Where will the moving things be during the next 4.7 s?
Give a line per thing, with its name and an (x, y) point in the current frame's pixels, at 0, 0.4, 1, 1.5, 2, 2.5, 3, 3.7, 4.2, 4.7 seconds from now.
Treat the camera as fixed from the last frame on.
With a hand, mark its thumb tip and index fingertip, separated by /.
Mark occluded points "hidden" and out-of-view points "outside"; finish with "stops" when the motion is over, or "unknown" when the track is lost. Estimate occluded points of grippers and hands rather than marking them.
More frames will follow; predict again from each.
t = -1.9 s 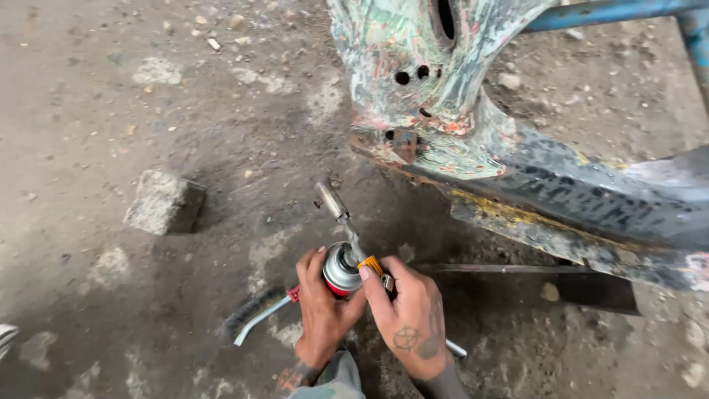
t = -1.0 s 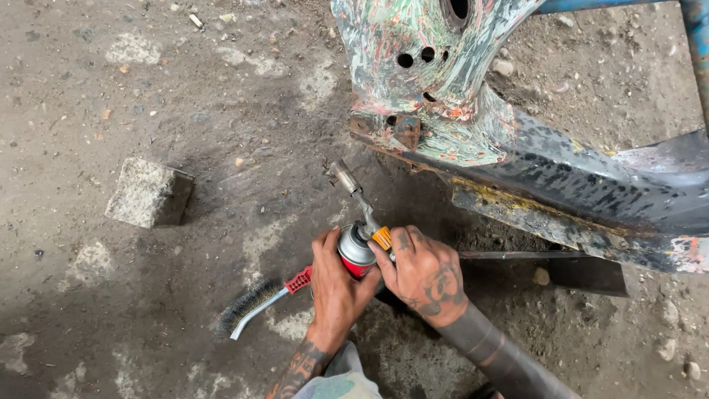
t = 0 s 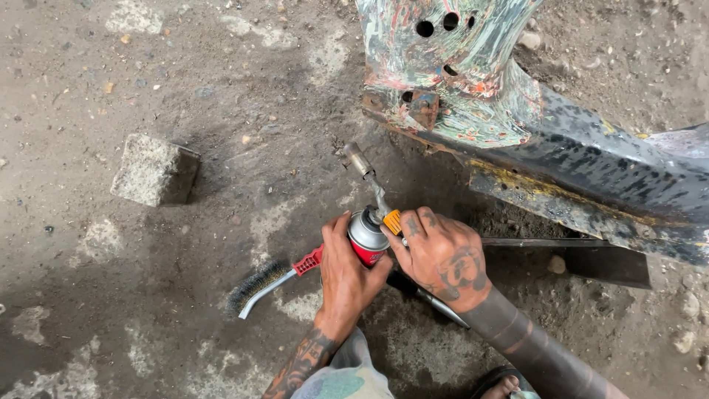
red butane canister with torch head: (369, 236) (370, 233) (368, 233) (368, 234) (366, 234) (274, 268) (279, 291) (290, 292) stops
pink lighter: hidden hidden hidden hidden (413, 242) (371, 234) (367, 214) (363, 211) (368, 210) (348, 217)
left hand: (380, 256)/(350, 212) (382, 254)/(350, 211) (380, 255)/(350, 210) (379, 255)/(349, 212) (378, 253)/(347, 210) (289, 296)/(255, 224) (295, 326)/(263, 242) (301, 329)/(278, 246) (305, 333)/(287, 249) (302, 330)/(280, 244)
right hand: (387, 226)/(413, 223) (387, 224)/(411, 218) (388, 224)/(414, 224) (384, 224)/(414, 226) (384, 232)/(414, 225) (379, 218)/(368, 198) (370, 203)/(368, 189) (375, 207)/(370, 190) (378, 207)/(374, 189) (347, 218)/(345, 204)

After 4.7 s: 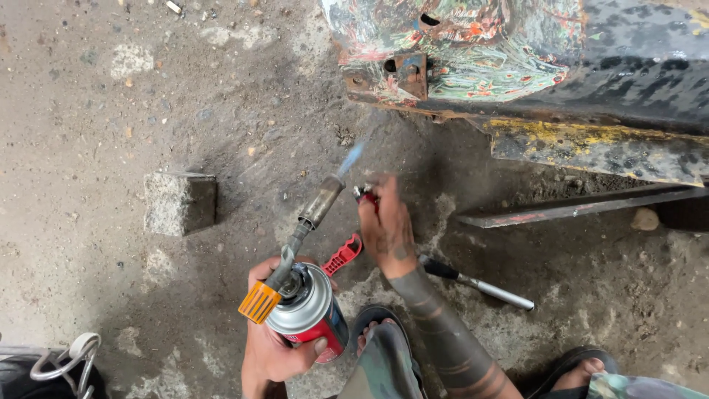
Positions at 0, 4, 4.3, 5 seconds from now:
red butane canister with torch head: (301, 306) (310, 267) (302, 283) (346, 248)
pink lighter: (368, 201) (371, 261) stops
right hand: (366, 202)/(362, 186) (284, 275)/(264, 272) (289, 257)/(276, 276) (467, 302)/(485, 270)

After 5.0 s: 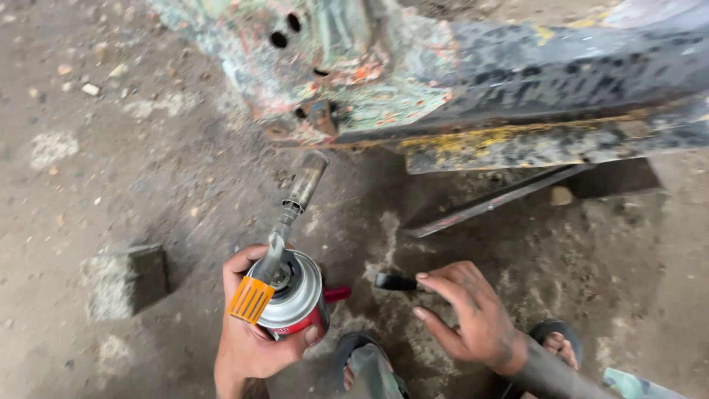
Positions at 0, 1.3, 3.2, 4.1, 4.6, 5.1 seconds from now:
red butane canister with torch head: (288, 293) (315, 166) (374, 170) (367, 161) (367, 164) (364, 172)
left hand: (310, 333)/(268, 251) (349, 201)/(298, 105) (412, 187)/(348, 133) (400, 175)/(343, 119) (402, 179)/(344, 121) (398, 187)/(339, 129)
right hand: (418, 311)/(422, 277) (700, 359)/(691, 317) (476, 314)/(464, 297) stops

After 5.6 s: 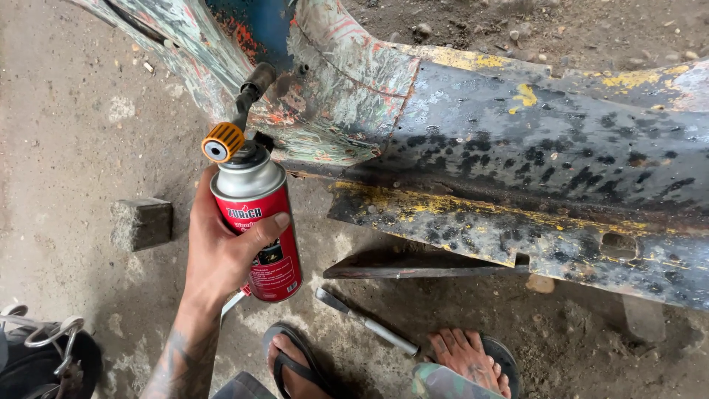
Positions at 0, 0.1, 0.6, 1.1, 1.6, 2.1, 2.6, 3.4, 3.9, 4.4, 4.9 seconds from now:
red butane canister with torch head: (253, 205) (252, 203) (200, 254) (218, 233) (245, 204) (255, 209) (237, 229) (188, 275) (231, 286) (235, 284) (224, 276)
metal scraper with silver handle: (367, 321) (367, 321) (367, 321) (367, 321) (367, 321) (367, 321) (367, 321) (327, 244) (313, 200) (317, 198) (418, 199)
left hand: (281, 225)/(251, 167) (280, 223)/(253, 166) (217, 295)/(215, 225) (243, 275)/(210, 199) (271, 249)/(251, 192) (271, 231)/(254, 167) (256, 258)/(243, 199) (207, 301)/(190, 250) (242, 318)/(235, 250) (246, 318)/(239, 248) (232, 316)/(226, 251)
right hand: (430, 362)/(433, 339) (429, 362)/(432, 339) (431, 341)/(433, 326) (429, 337)/(429, 321) (435, 328)/(433, 315) (436, 330)/(436, 316) (425, 352)/(427, 330) (364, 314)/(354, 295) (348, 276)/(345, 266) (356, 271)/(348, 265) (405, 295)/(392, 280)

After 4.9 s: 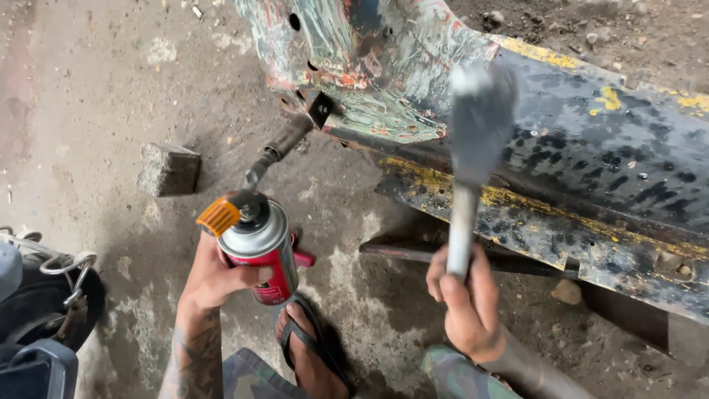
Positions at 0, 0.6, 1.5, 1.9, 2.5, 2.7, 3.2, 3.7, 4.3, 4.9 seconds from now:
red butane canister with torch head: (257, 238) (123, 276) (198, 310) (243, 290) (249, 284) stops
pink lighter: (302, 258) (302, 258) (268, 220) (291, 201) (313, 190) (309, 195) (308, 200) (311, 211) (316, 209) (326, 228)
metal scraper with silver handle: (466, 188) (377, 276) hidden hidden hidden hidden hidden hidden hidden hidden
left hand: (261, 279)/(262, 214) (148, 314)/(119, 229) (207, 345)/(202, 271) (245, 329)/(244, 255) (248, 323)/(251, 250) (253, 324)/(253, 253) stops
right hand: (438, 284)/(427, 267) (397, 310)/(390, 272) (276, 209)/(263, 188) (303, 188)/(295, 177) (324, 185)/(311, 179) (322, 186)/(310, 191) (320, 192)/(299, 172) (318, 204)/(307, 175) (326, 199)/(315, 183) (334, 222)/(327, 206)

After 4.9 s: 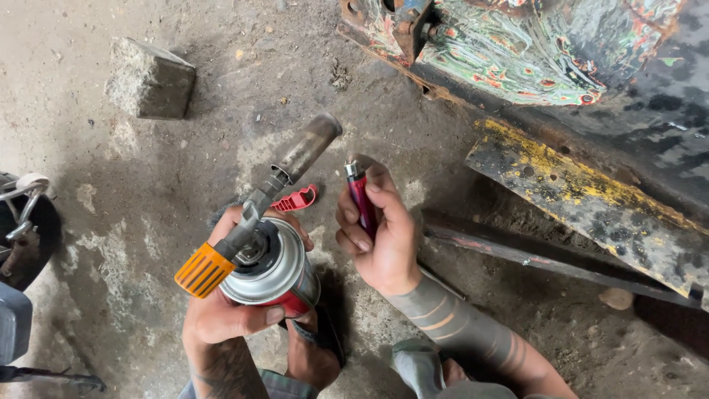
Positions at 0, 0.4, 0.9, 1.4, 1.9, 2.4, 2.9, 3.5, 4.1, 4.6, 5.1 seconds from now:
red butane canister with torch head: (264, 266) (280, 262) (334, 245) (393, 234) (404, 225) (399, 220) (386, 227) (349, 189) (397, 154) (388, 150) (397, 145)
pink lighter: (360, 198) (355, 248) (366, 286) hidden hidden hidden hidden (365, 287) (365, 287) (365, 287) hidden
metal scraper with silver handle: hidden (417, 273) (417, 273) (417, 273) (417, 273) (417, 273) (417, 273) (417, 273) (394, 265) (415, 297) (512, 317)
left hand: (269, 313)/(271, 228) (286, 310)/(284, 223) (338, 298)/(341, 199) (375, 235)/(388, 219) (389, 281)/(401, 217) (382, 271)/(399, 212) (363, 252)/(383, 207) (357, 248)/(362, 149) (414, 209)/(414, 93) (418, 202)/(392, 63) (425, 198)/(412, 69)
right hand: (370, 192)/(362, 170) (355, 263)/(354, 229) (376, 314)/(357, 273) (382, 256)/(393, 262) (403, 261)/(402, 258) (390, 262)/(401, 256) (388, 248)/(407, 258) (426, 328)/(427, 320) (430, 300)/(435, 283) (460, 324)/(464, 342) (552, 382)/(551, 362)

